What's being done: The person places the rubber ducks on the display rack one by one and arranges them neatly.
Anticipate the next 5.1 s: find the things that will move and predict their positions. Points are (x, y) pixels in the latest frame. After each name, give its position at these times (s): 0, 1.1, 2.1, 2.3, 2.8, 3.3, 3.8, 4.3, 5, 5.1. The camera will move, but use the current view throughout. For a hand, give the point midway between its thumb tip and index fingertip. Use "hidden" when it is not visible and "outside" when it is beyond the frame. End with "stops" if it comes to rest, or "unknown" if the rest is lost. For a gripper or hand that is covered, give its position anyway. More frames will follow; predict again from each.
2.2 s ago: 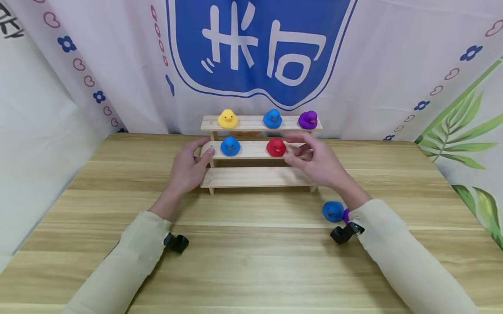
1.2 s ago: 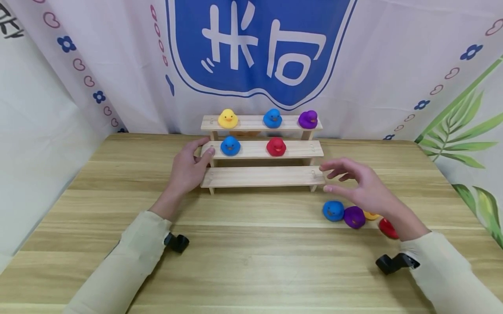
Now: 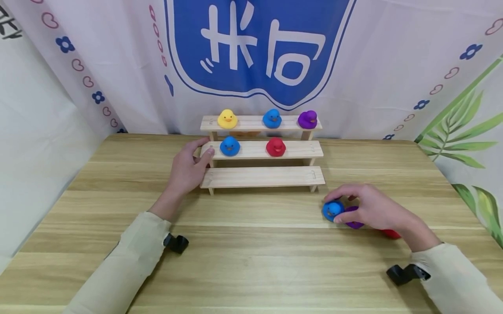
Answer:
blue rubber duck: (333, 210) (329, 181) (312, 150) stops
right hand: (321, 210) (318, 179) (304, 148) (304, 147) (304, 143) (309, 143) (331, 158) (342, 177) (349, 196) (350, 197)

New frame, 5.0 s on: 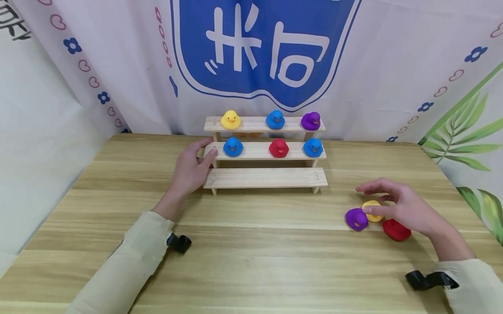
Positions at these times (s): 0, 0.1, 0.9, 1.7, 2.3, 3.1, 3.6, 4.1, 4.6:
yellow rubber duck: (373, 210) (373, 210) (372, 210) (364, 188) (329, 177) (282, 175) (257, 175) (239, 175) (233, 177)
right hand: (352, 198) (353, 199) (358, 213) (352, 187) (318, 176) (272, 176) (248, 176) (229, 175) (223, 175)

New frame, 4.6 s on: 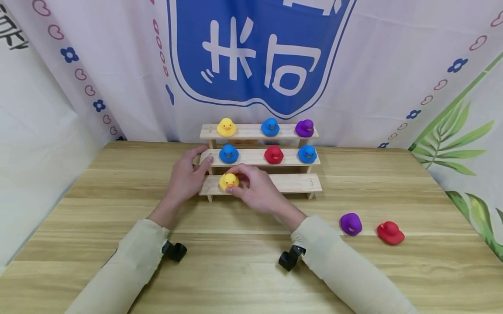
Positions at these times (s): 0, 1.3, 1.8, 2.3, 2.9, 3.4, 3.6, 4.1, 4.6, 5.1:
purple rubber duck: (351, 224) (351, 224) (351, 224) (351, 224) (351, 224) (350, 220) (345, 210) (319, 191) (290, 184) (281, 182)
right hand: (219, 181) (277, 189) (313, 193) (333, 205) (338, 224) (336, 220) (334, 210) (311, 191) (285, 184) (276, 182)

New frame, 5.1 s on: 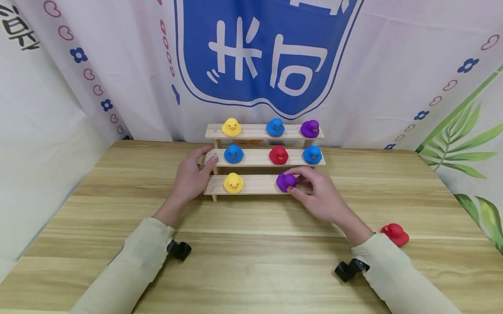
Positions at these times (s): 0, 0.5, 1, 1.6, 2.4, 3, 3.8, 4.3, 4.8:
red rubber duck: (395, 235) (395, 235) (395, 235) (395, 235) (395, 235) (395, 235) (396, 233) (382, 215) (360, 195)
right hand: (280, 182) (272, 182) (280, 182) (310, 190) (355, 210) (373, 226) (378, 231) (367, 213) (346, 194)

